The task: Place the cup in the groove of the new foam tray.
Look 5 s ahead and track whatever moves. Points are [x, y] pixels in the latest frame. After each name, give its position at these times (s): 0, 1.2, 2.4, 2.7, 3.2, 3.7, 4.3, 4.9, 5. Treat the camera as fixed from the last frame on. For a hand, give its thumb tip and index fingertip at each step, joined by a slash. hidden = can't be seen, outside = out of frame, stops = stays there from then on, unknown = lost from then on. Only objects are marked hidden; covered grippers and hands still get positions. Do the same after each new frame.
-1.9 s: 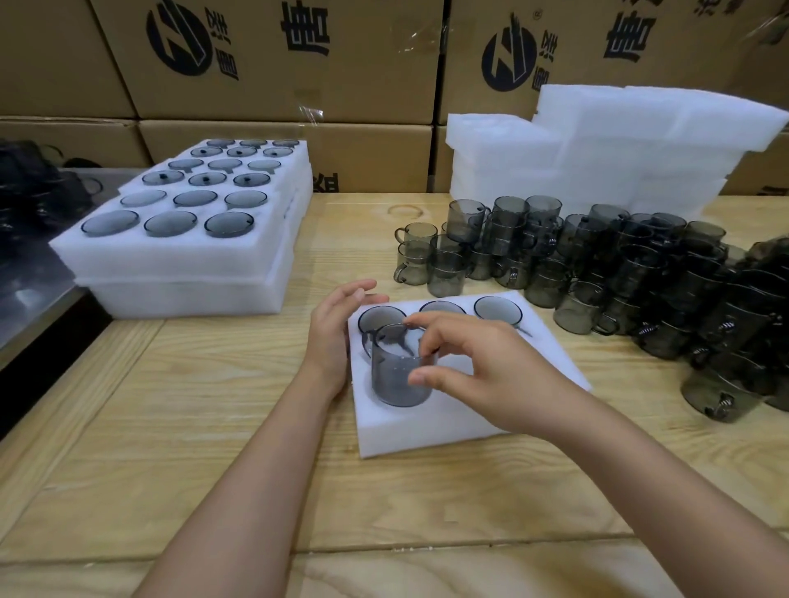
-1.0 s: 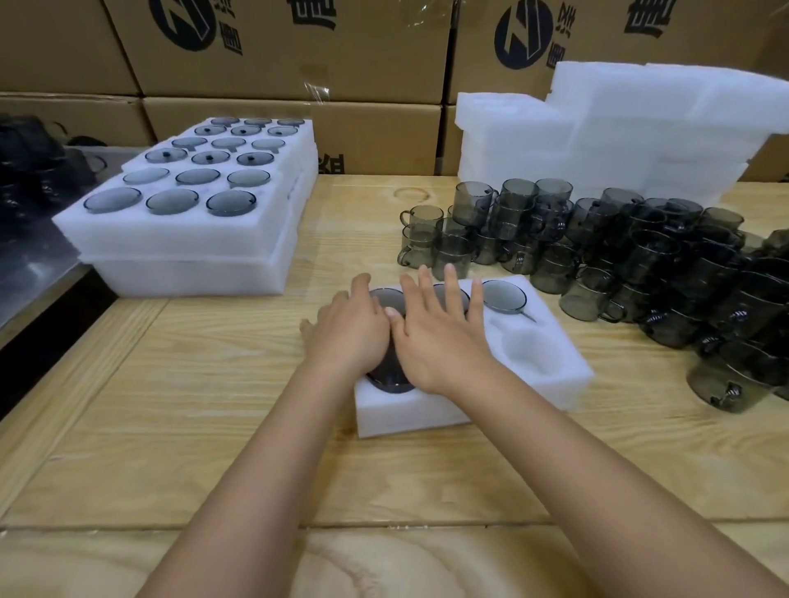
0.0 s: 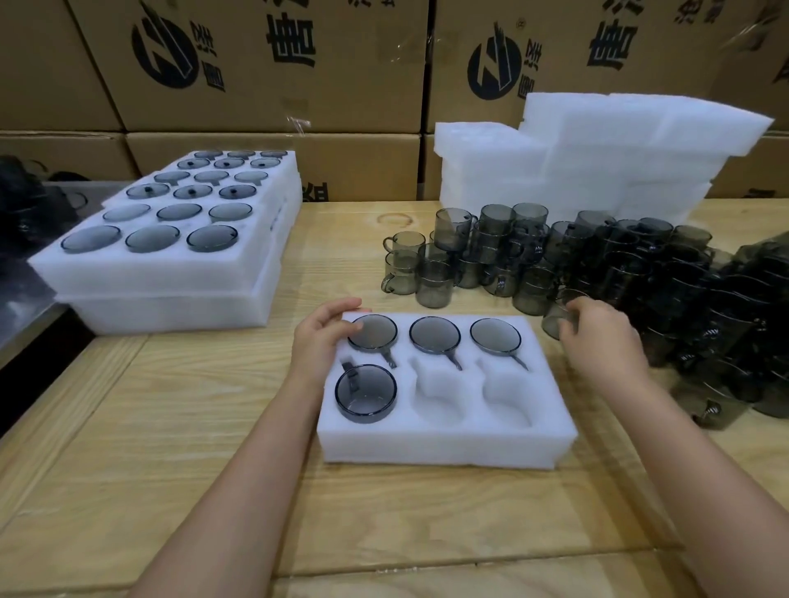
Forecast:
smoky glass cup: [563, 316] [460, 363] [443, 383] stops
smoky glass cup: [434, 285] [434, 285] [434, 285] [434, 285] [433, 286] [453, 293] [517, 363] [513, 371] [513, 371]
left hand: [355, 329]/[360, 302] [354, 329]/[357, 306] [497, 399]/[439, 324] [363, 321]/[368, 294] [350, 335]/[361, 306] [348, 336]/[359, 303] [342, 337]/[358, 306] [447, 289]/[446, 276] [553, 375]/[502, 317]
right hand: [567, 320]/[570, 308] [471, 372]/[443, 319] [442, 334]/[441, 301] [441, 334]/[440, 303] [439, 288]/[438, 269] [429, 292]/[475, 303] [525, 368]/[502, 330] [526, 307]/[499, 290] [513, 304]/[504, 278]

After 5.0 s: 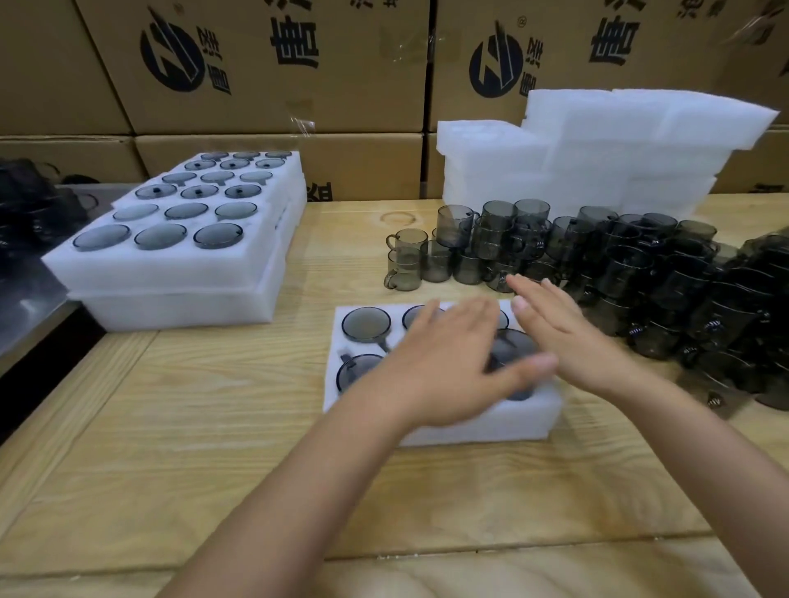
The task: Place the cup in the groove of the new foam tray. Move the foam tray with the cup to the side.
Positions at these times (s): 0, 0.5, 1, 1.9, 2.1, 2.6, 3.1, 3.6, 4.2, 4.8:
white foam tray: [441, 380] [441, 380] [443, 374] [362, 153] [360, 188] [347, 204] [343, 198] [350, 202] stops
white foam tray: [492, 139] [492, 139] [492, 139] [492, 139] [492, 139] [492, 139] [492, 139] [475, 134] [430, 328] [423, 368]
smoky glass cup: [357, 376] [357, 376] [371, 375] [311, 135] [317, 187] [312, 193] stops
smoky glass cup: [439, 378] [441, 377] [442, 375] [354, 136] [348, 180] [346, 197] stops
smoky glass cup: [514, 360] [507, 373] [509, 372] [398, 133] [381, 168] [377, 199] [372, 190] [380, 192] stops
smoky glass cup: [366, 324] [366, 324] [371, 320] [333, 127] [335, 179] [323, 182] stops
smoky glass cup: [419, 317] [419, 317] [431, 318] [370, 122] [361, 167] [353, 182] stops
smoky glass cup: [496, 319] [496, 319] [489, 316] [410, 117] [391, 154] [382, 184] [374, 175] [378, 181] stops
left hand: [551, 364]/[502, 310] [549, 396]/[487, 308] [350, 301]/[370, 331] [345, 317]/[346, 311] [352, 312]/[352, 313] [354, 317]/[354, 319] [357, 324]/[355, 320] [353, 317]/[355, 310] [281, 308]/[297, 298] [335, 336]/[336, 296]
right hand: [513, 298]/[504, 272] [492, 328]/[516, 302] [527, 338]/[489, 336] [397, 139]/[419, 146] [383, 167]/[408, 175] [369, 223]/[389, 202] [380, 199]/[381, 187] [474, 131]/[474, 128] [509, 359]/[496, 342] [483, 275]/[466, 269]

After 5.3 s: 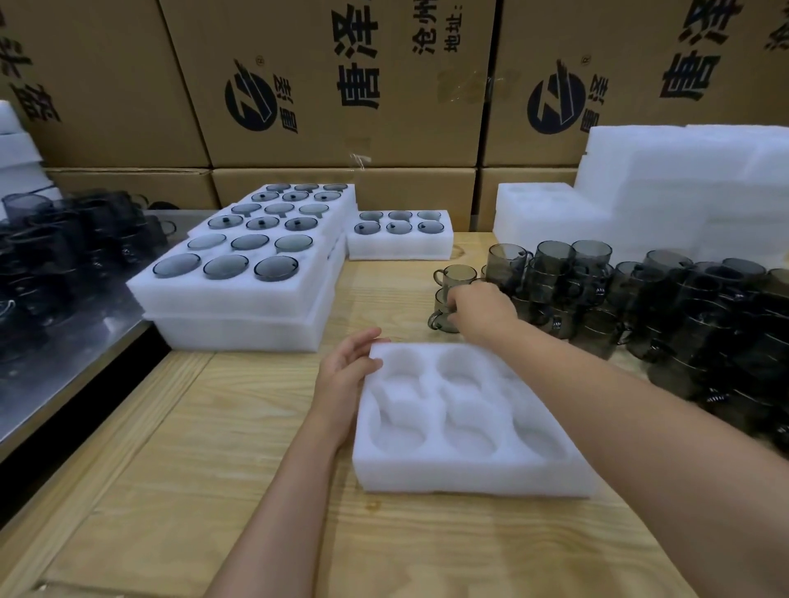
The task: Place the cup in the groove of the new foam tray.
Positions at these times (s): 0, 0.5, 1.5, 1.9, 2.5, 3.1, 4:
white foam tray: [466, 422] [471, 424] [462, 433] [474, 433] stops
smoky glass cup: [457, 284] [391, 323] [404, 369] [400, 369] [408, 367] stops
smoky glass cup: hidden hidden [543, 288] [543, 288] [544, 283] [512, 288] [471, 365]
left hand: [379, 367]/[383, 335] [365, 331]/[374, 316] [381, 345]/[398, 342] [390, 367]/[389, 324] [403, 369]/[396, 336] stops
right hand: [458, 314]/[454, 303] [414, 316]/[406, 318] [384, 368]/[403, 332] [392, 366]/[396, 332] [550, 274]/[564, 258] [510, 282]/[514, 286] [446, 374]/[440, 331]

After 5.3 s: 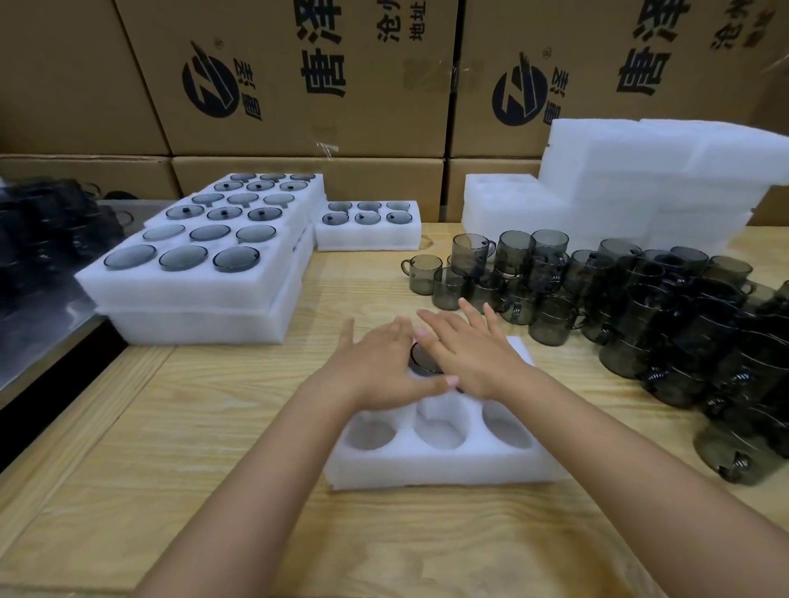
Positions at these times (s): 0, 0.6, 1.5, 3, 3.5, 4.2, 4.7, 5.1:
white foam tray: [441, 417] [435, 400] stops
smoky glass cup: [545, 273] [538, 271] [478, 308] [476, 347] [504, 357] stops
smoky glass cup: [552, 321] [552, 321] [552, 321] [552, 321] [551, 333] [518, 371] [499, 396] [505, 396]
left hand: [453, 378]/[410, 315] [357, 353]/[361, 320] [347, 354]/[361, 314] [352, 345]/[364, 315] [346, 352]/[361, 316] [337, 350]/[332, 311] [480, 387]/[484, 353] [521, 407]/[498, 366]
right hand: [418, 332]/[416, 308] [514, 268]/[527, 251] [491, 300]/[486, 297] [443, 312]/[438, 302] [547, 337]/[558, 323] [528, 384]/[525, 320] [495, 413]/[479, 353] [505, 422]/[486, 352]

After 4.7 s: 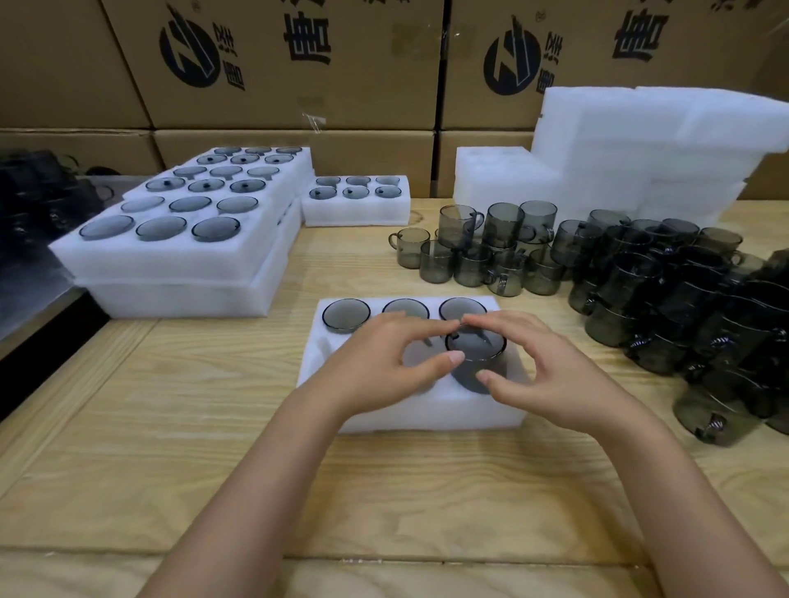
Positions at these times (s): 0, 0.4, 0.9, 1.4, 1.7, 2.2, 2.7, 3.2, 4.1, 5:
white foam tray: [413, 366] [413, 366] [413, 366] [413, 366] [413, 366] [413, 366] [423, 363] [441, 365] stops
smoky glass cup: [476, 358] [480, 358] [479, 363] [509, 368] stops
smoky glass cup: hidden hidden hidden hidden [736, 333] [737, 337] [621, 294] [432, 294] [440, 352] [446, 361]
left hand: [459, 351]/[464, 318] [499, 370]/[479, 332] [528, 390]/[467, 304] [326, 268]/[343, 275] [248, 298]/[267, 289] [292, 294]/[309, 292] [328, 303]/[339, 296] [434, 344]/[418, 271] [391, 307]/[411, 297] [501, 371]/[441, 290]
right hand: [475, 377]/[459, 318] [483, 385]/[466, 317] [466, 319]/[470, 286] [673, 341]/[676, 341] [720, 337]/[775, 307] [699, 332]/[735, 319] [622, 319]/[624, 288] [430, 306]/[425, 293] [415, 375]/[433, 309] [443, 327]/[434, 292]

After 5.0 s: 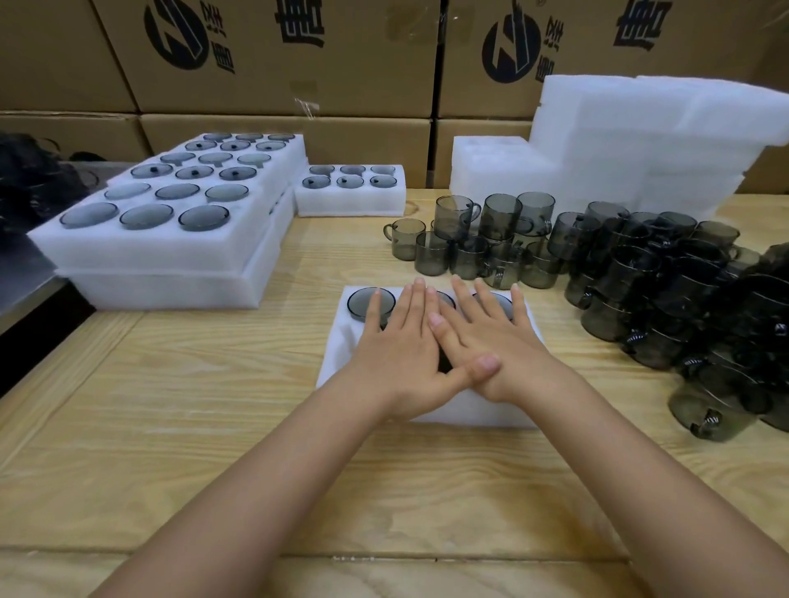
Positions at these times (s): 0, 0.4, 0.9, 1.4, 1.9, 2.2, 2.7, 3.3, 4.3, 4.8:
white foam tray: [432, 358] [432, 358] [432, 358] [432, 358] [438, 358] [437, 358] [435, 360] [435, 357] [429, 354] [423, 343]
smoky glass cup: [370, 305] [370, 305] [370, 305] [370, 305] [370, 305] [370, 305] [370, 305] [370, 305] [370, 305] [367, 284]
smoky glass cup: [506, 363] [506, 363] [506, 363] [506, 363] [506, 363] [506, 363] [506, 363] [506, 363] [493, 356] [487, 352]
smoky glass cup: [441, 355] [446, 360] [433, 357] [433, 357] [433, 357] [433, 357] [433, 357] [433, 357] [433, 357] [426, 345]
smoky glass cup: hidden hidden [635, 272] [635, 272] [624, 275] [554, 260] [370, 332] [364, 344] [363, 353] [360, 343]
left hand: [497, 366]/[436, 282] [491, 397]/[423, 348] [394, 314]/[380, 282] [270, 294]/[291, 289] [307, 299]/[332, 300] [322, 301]/[343, 301] [336, 296]/[363, 280] [341, 310]/[356, 292] [305, 297]/[312, 292] [357, 306]/[360, 308]
right hand: [439, 321]/[430, 284] [441, 316]/[444, 283] [572, 308]/[573, 287] [625, 280]/[650, 256] [626, 272]/[630, 260] [551, 261]/[580, 258] [362, 345]/[403, 332] [347, 365]/[362, 316] [444, 323]/[463, 275] [431, 368]/[461, 284]

